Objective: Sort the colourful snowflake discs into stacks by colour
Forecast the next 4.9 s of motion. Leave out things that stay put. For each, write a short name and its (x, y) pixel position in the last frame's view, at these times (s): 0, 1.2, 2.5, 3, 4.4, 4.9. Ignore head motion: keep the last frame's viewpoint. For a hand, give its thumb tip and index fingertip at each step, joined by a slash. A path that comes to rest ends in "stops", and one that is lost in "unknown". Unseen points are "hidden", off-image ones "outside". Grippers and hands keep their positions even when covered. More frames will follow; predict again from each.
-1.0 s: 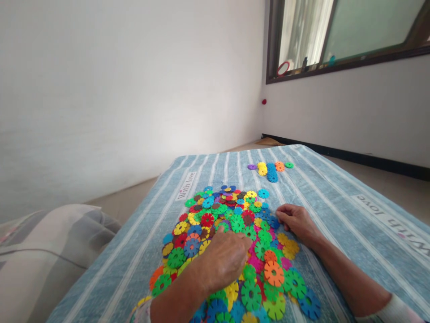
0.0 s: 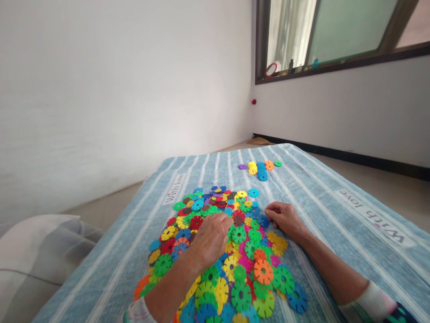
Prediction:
green snowflake discs: hidden (229, 225) (227, 224) (236, 236) (235, 230) (246, 233)
left hand: (221, 236)/(231, 231) (228, 226)/(230, 224) (229, 230)/(224, 226) (240, 244)/(243, 240) (240, 232)/(232, 229) (242, 238)/(240, 235)
right hand: (266, 213)/(266, 217) (266, 213)/(266, 216) (267, 213)/(267, 217) (266, 213)/(266, 216) (251, 245)/(257, 241) (248, 228)/(253, 229)

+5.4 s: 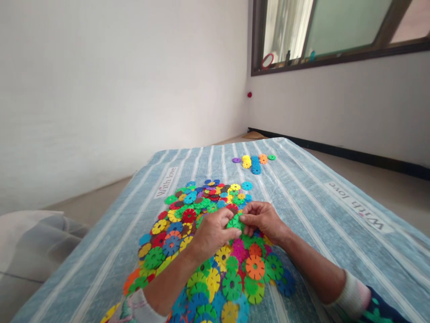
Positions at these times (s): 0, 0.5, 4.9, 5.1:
green snowflake discs: (235, 223) (233, 220) (271, 161) (271, 161)
left hand: (238, 232)/(233, 225) (238, 225)/(236, 218) (228, 227)/(236, 224) (228, 225)/(234, 227)
right hand: (239, 218)/(244, 219) (234, 217)/(239, 218) (273, 166)/(274, 163) (273, 177)/(272, 175)

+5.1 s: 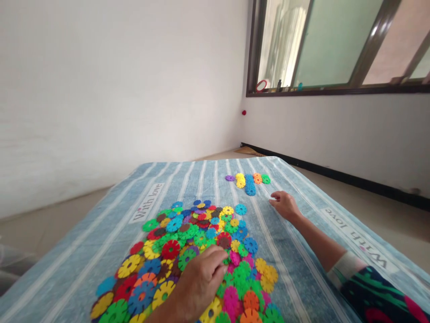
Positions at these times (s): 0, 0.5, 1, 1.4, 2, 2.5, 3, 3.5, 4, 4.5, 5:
large orange snowflake disc: (251, 318) (251, 318) (251, 318) (251, 318) (257, 312) (251, 268) (254, 259) (254, 255) (255, 253) (247, 265) (244, 269)
orange snowflake disc: (251, 301) (251, 301) (251, 301) (251, 301) (251, 301) (251, 301) (251, 301) (251, 301) (249, 320) (240, 296) (245, 286)
left hand: (221, 264)/(228, 267) (213, 268)/(213, 277) (216, 284)/(212, 295) outside outside (218, 321)/(225, 308) (244, 321)/(242, 316) outside/(258, 317) (245, 318)/outside (232, 287)/(240, 299) (235, 289)/(242, 289)
right hand: (271, 199)/(269, 196) (258, 238)/(256, 235) (257, 247)/(256, 248) (258, 291)/(251, 277) outside (244, 285)/(244, 284) (248, 272)/(259, 276) (249, 265)/(256, 269) (251, 263)/(257, 269) (244, 286)/(249, 283) (240, 295)/(239, 288)

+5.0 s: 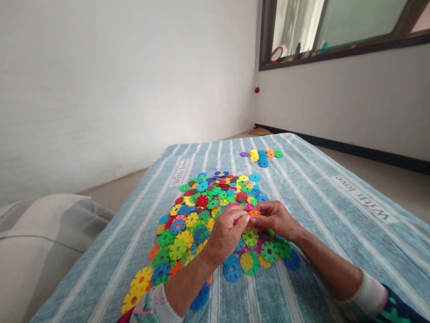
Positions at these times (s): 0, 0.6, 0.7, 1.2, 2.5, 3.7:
large orange snowflake disc: (255, 214) (261, 205) (261, 205) (262, 207) (263, 208) (255, 209)
orange snowflake disc: (254, 214) (261, 207) (261, 207) (261, 209) (261, 212) (257, 205)
orange snowflake disc: hidden hidden hidden (175, 277) (176, 275) (252, 211)
left hand: (247, 216)/(252, 218) (234, 229)/(237, 225) (232, 227)/(235, 225) (207, 225)/(211, 225) (166, 274)/(171, 274) (248, 216)/(248, 215)
right hand: (251, 219)/(250, 220) (257, 204)/(262, 208) (257, 204)/(262, 208) (258, 205)/(262, 209) (259, 207)/(263, 210) (251, 209)/(252, 211)

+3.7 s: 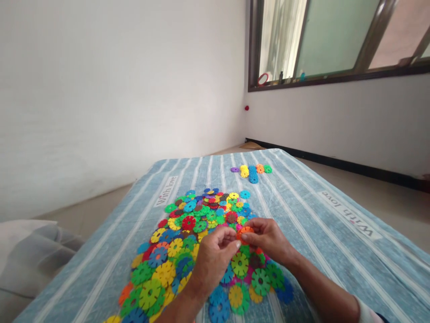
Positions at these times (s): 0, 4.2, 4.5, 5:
large orange snowflake disc: (246, 232) (259, 173) stops
orange snowflake disc: (246, 233) (259, 172) stops
orange snowflake disc: (243, 236) (259, 173) stops
right hand: (242, 233)/(244, 235) (254, 200)/(252, 200) (253, 212)/(252, 213) (255, 217)/(254, 218)

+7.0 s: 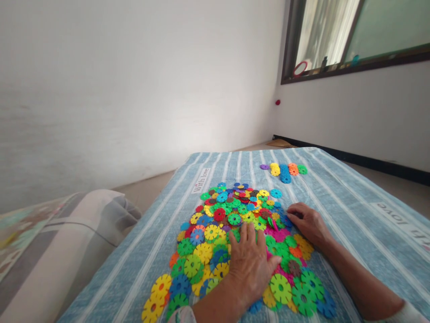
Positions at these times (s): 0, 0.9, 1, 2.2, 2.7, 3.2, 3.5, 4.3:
left hand: (281, 257)/(263, 232) (285, 263)/(265, 239) (283, 263)/(266, 243) (245, 227)/(249, 229) (276, 249)/(270, 221) (275, 250)/(269, 233) (275, 250)/(268, 238) (225, 219)/(226, 217)

